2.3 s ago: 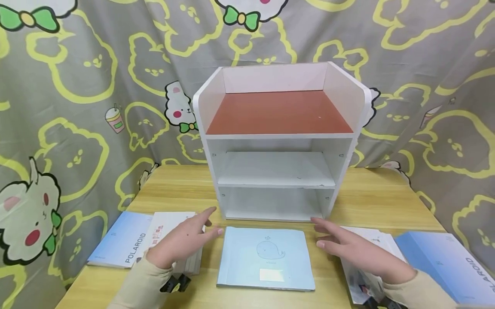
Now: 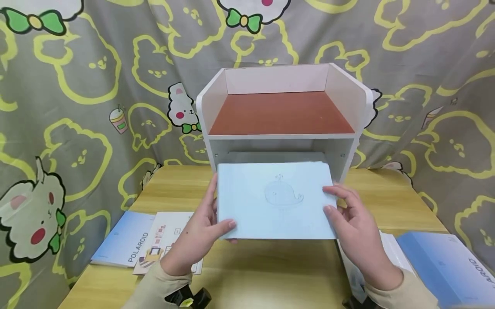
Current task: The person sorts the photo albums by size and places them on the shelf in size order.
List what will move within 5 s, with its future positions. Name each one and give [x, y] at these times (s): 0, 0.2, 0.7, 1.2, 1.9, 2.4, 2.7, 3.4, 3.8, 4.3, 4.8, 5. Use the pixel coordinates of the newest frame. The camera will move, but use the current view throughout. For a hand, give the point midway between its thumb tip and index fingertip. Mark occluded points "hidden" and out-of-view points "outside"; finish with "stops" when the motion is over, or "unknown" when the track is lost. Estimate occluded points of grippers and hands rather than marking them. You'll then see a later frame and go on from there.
light blue whale album stack: [276, 201] [274, 184] [278, 160] [278, 148] [280, 125] [278, 115] stops
white album stack with room illustration: [169, 240] [169, 240] [169, 240] [169, 240] [169, 240] [169, 240] [169, 240] [169, 240] [169, 240] [169, 240] [186, 241] [186, 242]
left hand: [224, 196] [220, 183] [223, 163] [246, 169] [249, 139] [255, 138] [254, 138] [253, 163] [247, 191] [212, 237] [185, 240] [184, 240]
right hand: [326, 197] [320, 191] [310, 179] [314, 165] [316, 139] [313, 138] [313, 136] [311, 179] [297, 222] [298, 237] stops

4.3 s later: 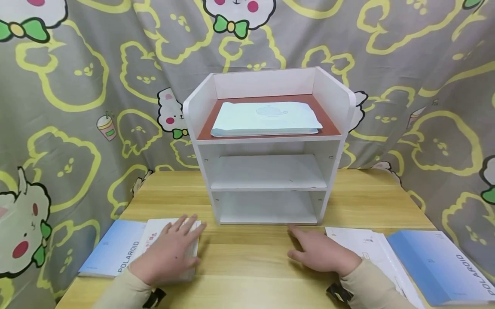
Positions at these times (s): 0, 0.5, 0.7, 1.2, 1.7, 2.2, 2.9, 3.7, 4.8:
white album stack with room illustration: [160, 248] [166, 249] [166, 249] [179, 254] [198, 262] [225, 259] [263, 256] [261, 254] [257, 228]
left hand: [203, 243] [176, 246] [175, 246] [187, 252] [200, 258] [228, 256] [264, 250] [246, 260] [239, 242]

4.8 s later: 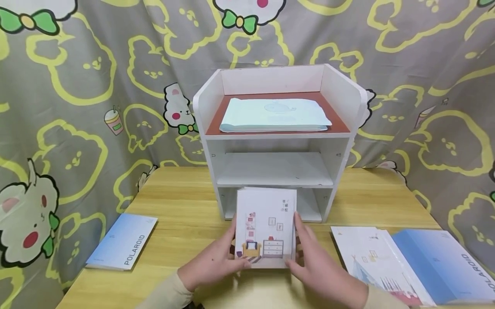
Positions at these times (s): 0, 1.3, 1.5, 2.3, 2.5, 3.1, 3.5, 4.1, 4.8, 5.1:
white album stack with room illustration: [265, 224] [249, 169] [247, 167] [245, 163] stops
left hand: [246, 238] [224, 181] [226, 180] [236, 195] [237, 193] [237, 192] [238, 197] [243, 205] [251, 224] [256, 239]
right hand: [292, 237] [265, 190] [263, 187] [266, 201] [266, 201] [266, 206] [271, 212] [349, 237] [368, 255] [366, 255]

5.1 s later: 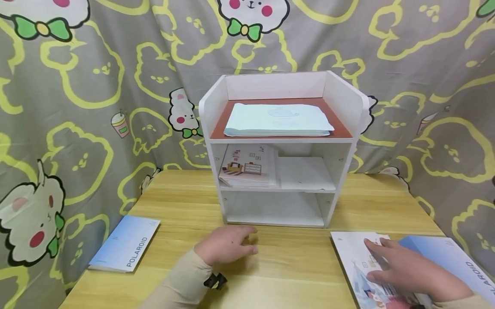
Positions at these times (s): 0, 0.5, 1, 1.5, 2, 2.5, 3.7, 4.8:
white album stack with tent illustration: [375, 270] [332, 269] [288, 262] [282, 258] [284, 258] [282, 255] [298, 195] [303, 181]
left hand: [258, 242] [259, 247] [259, 247] [255, 246] [258, 256] [265, 259] [278, 213] [284, 213]
right hand: [369, 260] [327, 260] [284, 254] [292, 241] [318, 237] [309, 240] [312, 220] [319, 207]

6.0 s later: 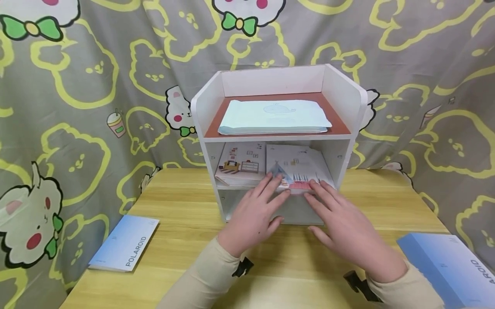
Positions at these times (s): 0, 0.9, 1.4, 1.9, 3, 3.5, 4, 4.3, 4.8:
blue Polaroid album stack: [125, 243] [125, 243] [125, 243] [125, 243] [124, 244] [140, 245] [182, 249] [221, 252] [268, 254]
left hand: [288, 206] [285, 200] [286, 200] [270, 224] [140, 238] [153, 241] [189, 249] [225, 253] [274, 255]
right hand: [309, 212] [308, 205] [307, 204] [296, 227] [292, 254] stops

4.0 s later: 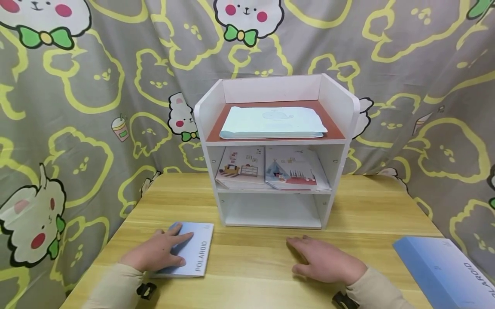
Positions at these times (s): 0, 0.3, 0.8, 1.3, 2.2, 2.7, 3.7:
blue Polaroid album stack: [183, 249] [221, 251] [267, 253] [266, 252] [261, 231] [251, 218] [249, 214]
left hand: [189, 250] [225, 254] [272, 256] [267, 251] [255, 243] [245, 225] [244, 250]
right hand: [290, 256] [290, 255] [290, 253] [289, 262] [278, 259] [265, 248] [264, 254]

